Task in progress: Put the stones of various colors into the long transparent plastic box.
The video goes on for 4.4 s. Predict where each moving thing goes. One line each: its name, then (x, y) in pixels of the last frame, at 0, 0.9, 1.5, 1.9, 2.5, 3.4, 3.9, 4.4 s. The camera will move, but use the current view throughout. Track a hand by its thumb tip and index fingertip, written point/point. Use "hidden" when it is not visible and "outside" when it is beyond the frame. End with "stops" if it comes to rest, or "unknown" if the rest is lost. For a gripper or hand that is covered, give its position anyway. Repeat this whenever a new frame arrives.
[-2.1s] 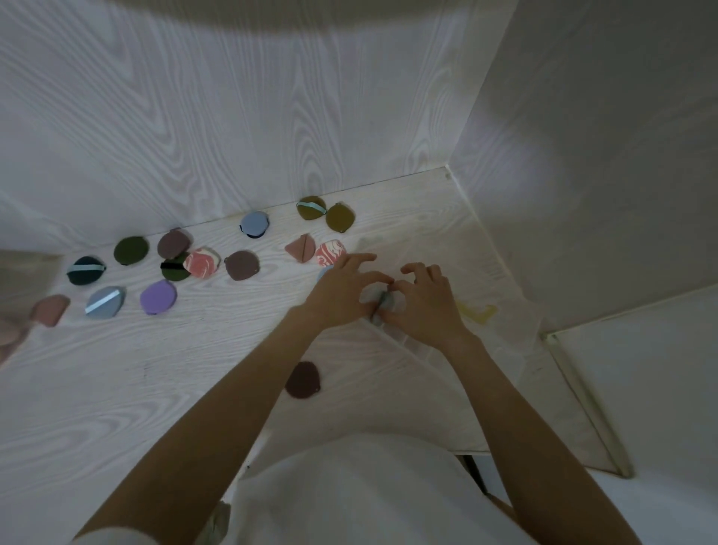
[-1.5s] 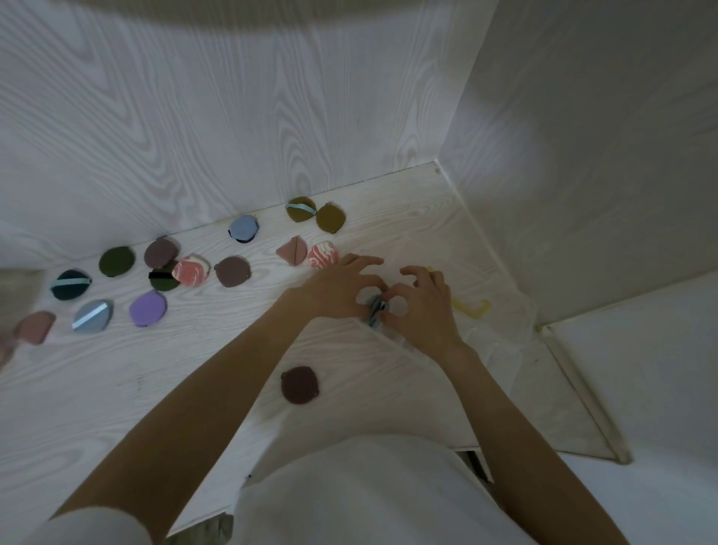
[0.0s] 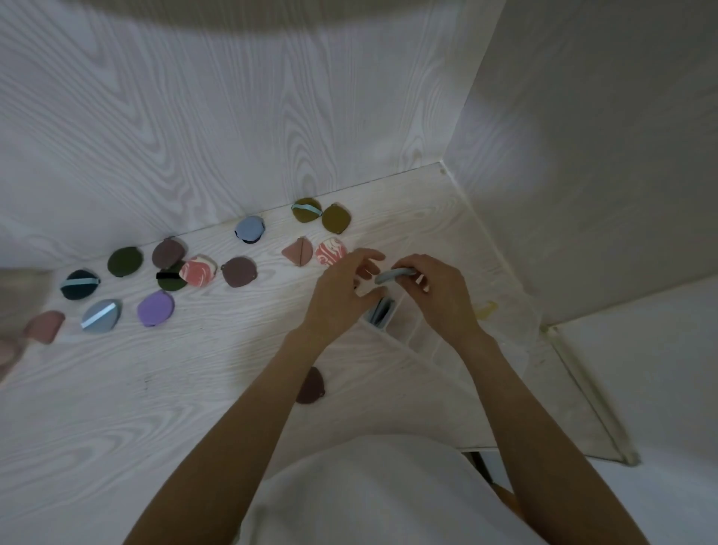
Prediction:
blue-gray puff: (394, 274) (386, 299) (377, 297) (376, 299) (378, 301) (378, 298) (383, 304) (383, 304)
round light blue puff: (335, 274) (335, 274) (335, 274) (335, 274) (335, 274) (335, 274) (335, 274) (315, 267)
left hand: (383, 291)/(381, 264) (377, 299)/(375, 291) (373, 298)/(371, 283) (369, 301)/(368, 292) (372, 296)/(368, 291) (370, 299)/(366, 297) (306, 276)/(303, 265) (255, 243)/(249, 228)
right hand: (397, 275)/(394, 268) (391, 280)/(383, 278) (388, 294)/(386, 295) (385, 287)/(379, 287) (386, 281)/(379, 286) (386, 300)/(388, 308) (362, 265)/(354, 259) (323, 270)/(319, 264)

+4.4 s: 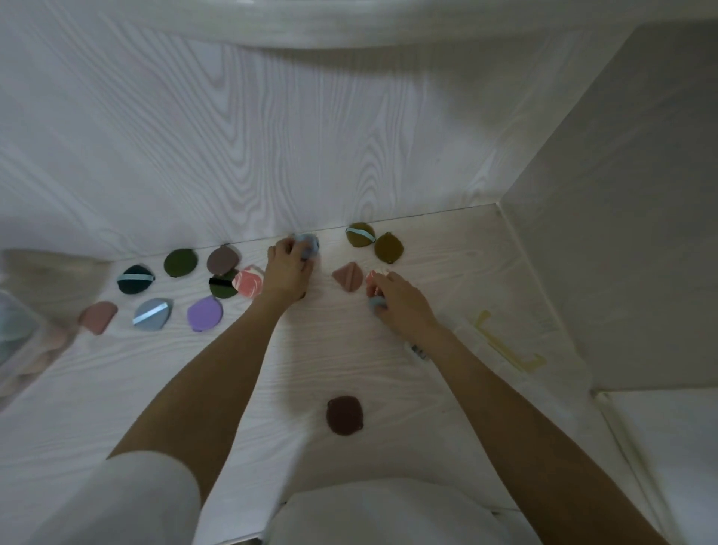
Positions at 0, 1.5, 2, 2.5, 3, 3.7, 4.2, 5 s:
round light blue puff: (379, 301) (455, 350) (453, 365) hidden hidden (441, 355) stops
round light blue puff: (306, 244) (450, 364) (450, 369) hidden hidden (446, 364) stops
light blue puff with ribbon: (151, 315) (151, 315) (151, 315) (151, 315) (151, 315) (149, 314) (227, 357) (442, 351)
mauve-brown puff: (222, 260) (222, 260) (222, 260) (222, 260) (222, 260) (241, 255) (255, 269) (255, 269)
left hand: (307, 261)/(303, 245) (450, 382)/(454, 366) (451, 377)/(443, 374) (307, 367)/(312, 357) (132, 344)/(118, 325) (147, 317)/(140, 307) (218, 366)/(214, 355) (431, 387)/(429, 355)
right hand: (376, 300)/(372, 293) (456, 343)/(452, 340) (456, 351)/(439, 349) (422, 337)/(410, 333) (169, 326)/(162, 316) (221, 291)/(221, 280) (237, 353)/(234, 337) (471, 340)/(464, 341)

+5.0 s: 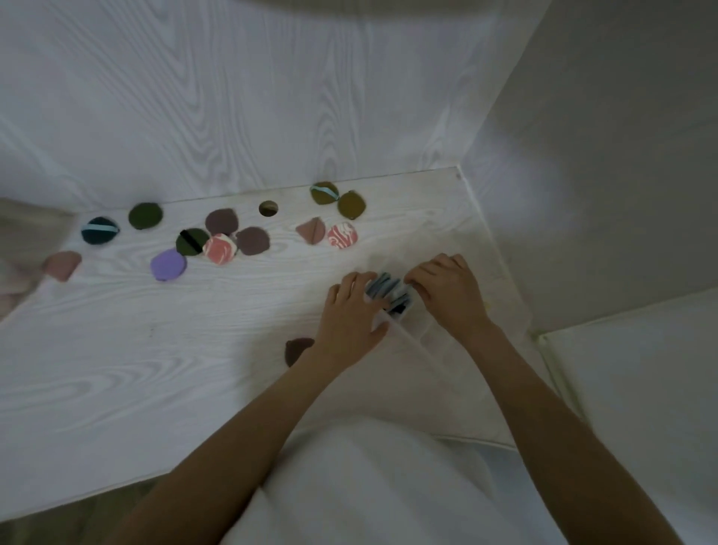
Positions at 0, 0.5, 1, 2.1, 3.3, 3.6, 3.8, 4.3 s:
pink-and-white puff with pink band: (220, 248) (220, 248) (220, 243) (413, 299) (383, 312) (382, 310) (383, 308) (363, 310)
pink-and-white swirled puff: (342, 235) (342, 235) (340, 235) (439, 292) (390, 309) (387, 307) (386, 308) (361, 311)
left hand: (382, 327)/(382, 299) (382, 318)/(385, 300) (227, 254)/(228, 248) (409, 299)/(410, 288) (377, 313)/(383, 307) (377, 305)/(380, 296) (382, 312)/(376, 301) (357, 308)/(355, 298)
right hand: (418, 282)/(412, 283) (402, 292)/(393, 296) (332, 234)/(323, 217) (440, 296)/(439, 275) (392, 302)/(395, 294) (394, 289)/(392, 289) (401, 306)/(402, 307) (351, 236)/(346, 228)

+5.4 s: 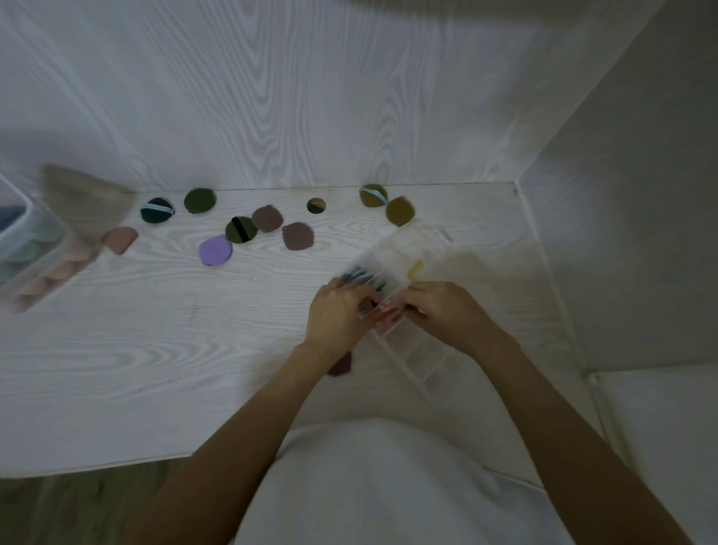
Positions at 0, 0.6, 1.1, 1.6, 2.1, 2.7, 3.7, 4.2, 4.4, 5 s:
pink triangular puff: (120, 239) (120, 239) (105, 235) (176, 281) (372, 286) (416, 291) (392, 313) stops
left hand: (382, 313)/(374, 305) (303, 296)/(310, 286) (106, 259)/(116, 223) (178, 275)/(174, 268) (327, 301)/(334, 289) (398, 325)/(400, 314) (383, 323)/(383, 307) (379, 320)/(379, 307) (380, 319)/(382, 309) (391, 315)/(383, 303)
right hand: (405, 312)/(400, 314) (363, 305)/(362, 296) (224, 276)/(214, 257) (227, 288)/(226, 263) (375, 284)/(374, 282) (429, 293)/(429, 285) (396, 306)/(396, 313) (382, 312)/(390, 313) (390, 308)/(394, 318) (393, 308)/(391, 310)

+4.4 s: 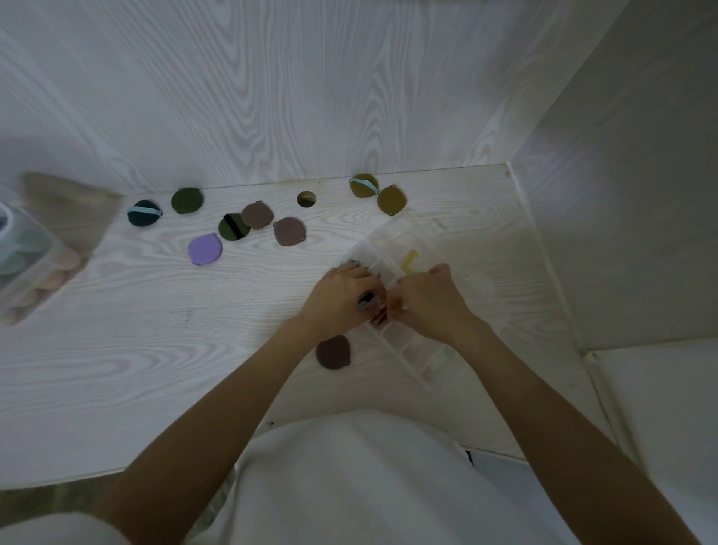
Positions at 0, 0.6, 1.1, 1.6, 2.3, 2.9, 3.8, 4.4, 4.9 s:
pink triangular puff: (383, 311) (383, 307) (384, 300) (384, 297) (378, 300) (377, 301) (369, 294) stops
olive puff with blue ribbon: (363, 185) (363, 185) (363, 185) (363, 185) (363, 185) (363, 185) (363, 185) (338, 193) (324, 215)
plain olive puff: (392, 200) (392, 200) (392, 200) (392, 200) (392, 200) (392, 200) (392, 200) (353, 206) (349, 195)
left hand: (377, 311)/(378, 301) (387, 306)/(379, 294) (385, 293)/(378, 288) (380, 294)/(376, 294) (373, 297)/(376, 292) (368, 309)/(371, 299) (343, 289)/(350, 281) (292, 245)/(292, 229) (325, 217)/(316, 199)
right hand: (386, 299)/(390, 309) (389, 299)/(387, 301) (391, 298)/(388, 303) (385, 278)/(386, 257) (390, 315)/(395, 303) (378, 307)/(380, 299) (386, 253)/(385, 255) (347, 213)/(331, 187) (341, 207)/(342, 182)

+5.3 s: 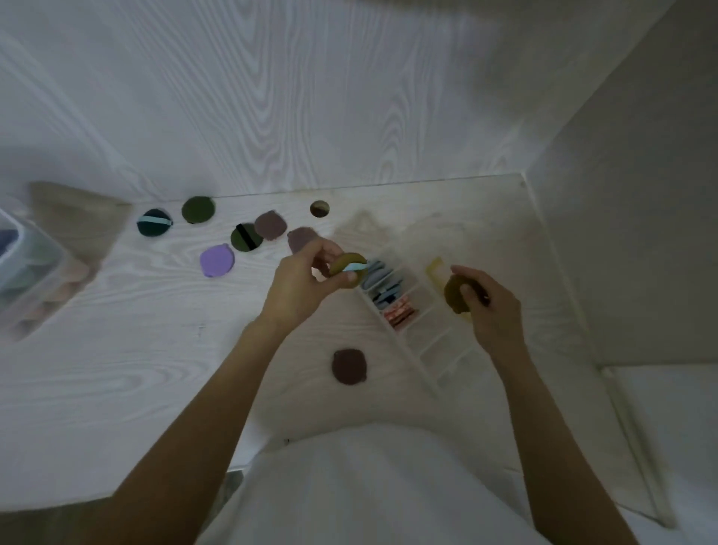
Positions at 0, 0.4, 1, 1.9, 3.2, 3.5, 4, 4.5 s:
long transparent plastic box: (415, 320) (415, 320) (420, 318) (391, 318) (387, 325) stops
olive puff with blue ribbon: (349, 269) (432, 325) (428, 337) (383, 325) (380, 336) stops
plain olive puff: (460, 293) (482, 329) (447, 318) (387, 324) (382, 333) stops
purple puff: (217, 261) (217, 261) (217, 261) (217, 261) (382, 322) (381, 324) (390, 321) (381, 319)
left hand: (353, 276)/(341, 260) (424, 318)/(434, 305) (423, 361)/(434, 347) (380, 347)/(385, 340) (379, 321)/(383, 310) (391, 330)/(380, 318) (384, 332)/(389, 325) (371, 329)/(368, 320)
right hand: (464, 286)/(453, 270) (489, 324)/(487, 308) (454, 320)/(451, 313) (394, 328)/(390, 335) (398, 348)/(381, 331) (396, 344)/(383, 335) (402, 330)/(400, 323) (392, 325)/(392, 322)

